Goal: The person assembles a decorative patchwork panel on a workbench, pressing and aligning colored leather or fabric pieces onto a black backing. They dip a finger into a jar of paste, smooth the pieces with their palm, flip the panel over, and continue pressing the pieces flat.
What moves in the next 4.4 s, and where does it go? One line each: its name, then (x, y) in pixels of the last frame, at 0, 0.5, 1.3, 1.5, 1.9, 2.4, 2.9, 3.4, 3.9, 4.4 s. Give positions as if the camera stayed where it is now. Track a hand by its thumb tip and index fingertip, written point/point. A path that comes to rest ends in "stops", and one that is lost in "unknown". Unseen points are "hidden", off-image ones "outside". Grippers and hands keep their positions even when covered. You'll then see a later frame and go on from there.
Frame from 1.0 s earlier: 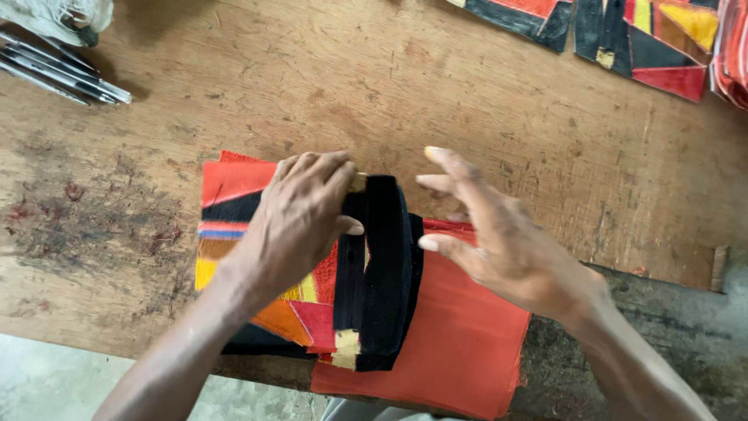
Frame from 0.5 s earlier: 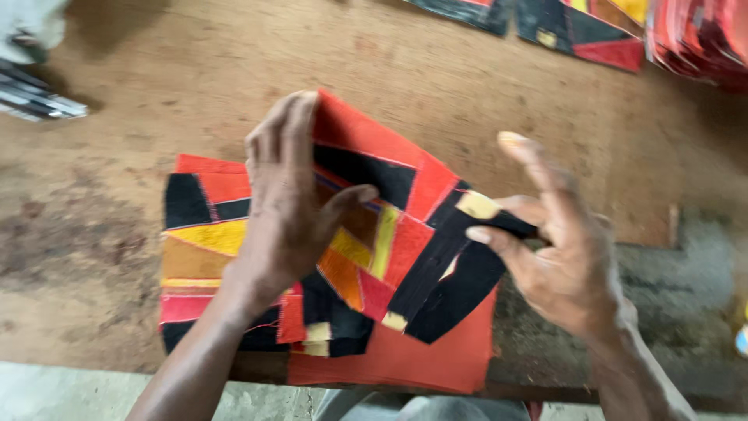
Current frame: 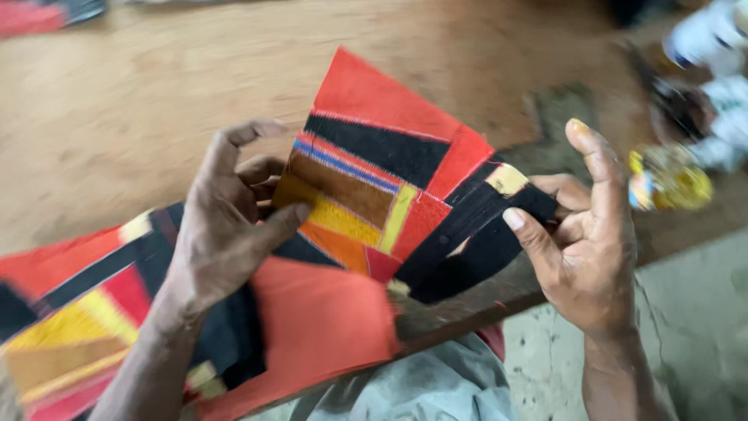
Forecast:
multicolored patchwork panel with black zipper strip: (400, 196) (528, 209) (547, 201) (549, 200) (547, 200) (546, 200) (542, 198) stops
left hand: (303, 206)/(286, 135) (476, 174)/(496, 152) (502, 188)/(506, 146) (503, 188)/(506, 145) (501, 188)/(503, 148) (501, 212)/(505, 143) (497, 209)/(502, 139) (512, 240)/(553, 185) (515, 252)/(531, 198) (515, 249)/(531, 196)
right hand: (513, 214)/(579, 132) (658, 264)/(714, 209) (636, 239)/(642, 210) (650, 229)/(659, 194) (666, 256)/(690, 214) (724, 335)/outside (605, 333)/(595, 269) (554, 325)/(588, 261) (495, 354)/(495, 325) (521, 342)/(531, 291)

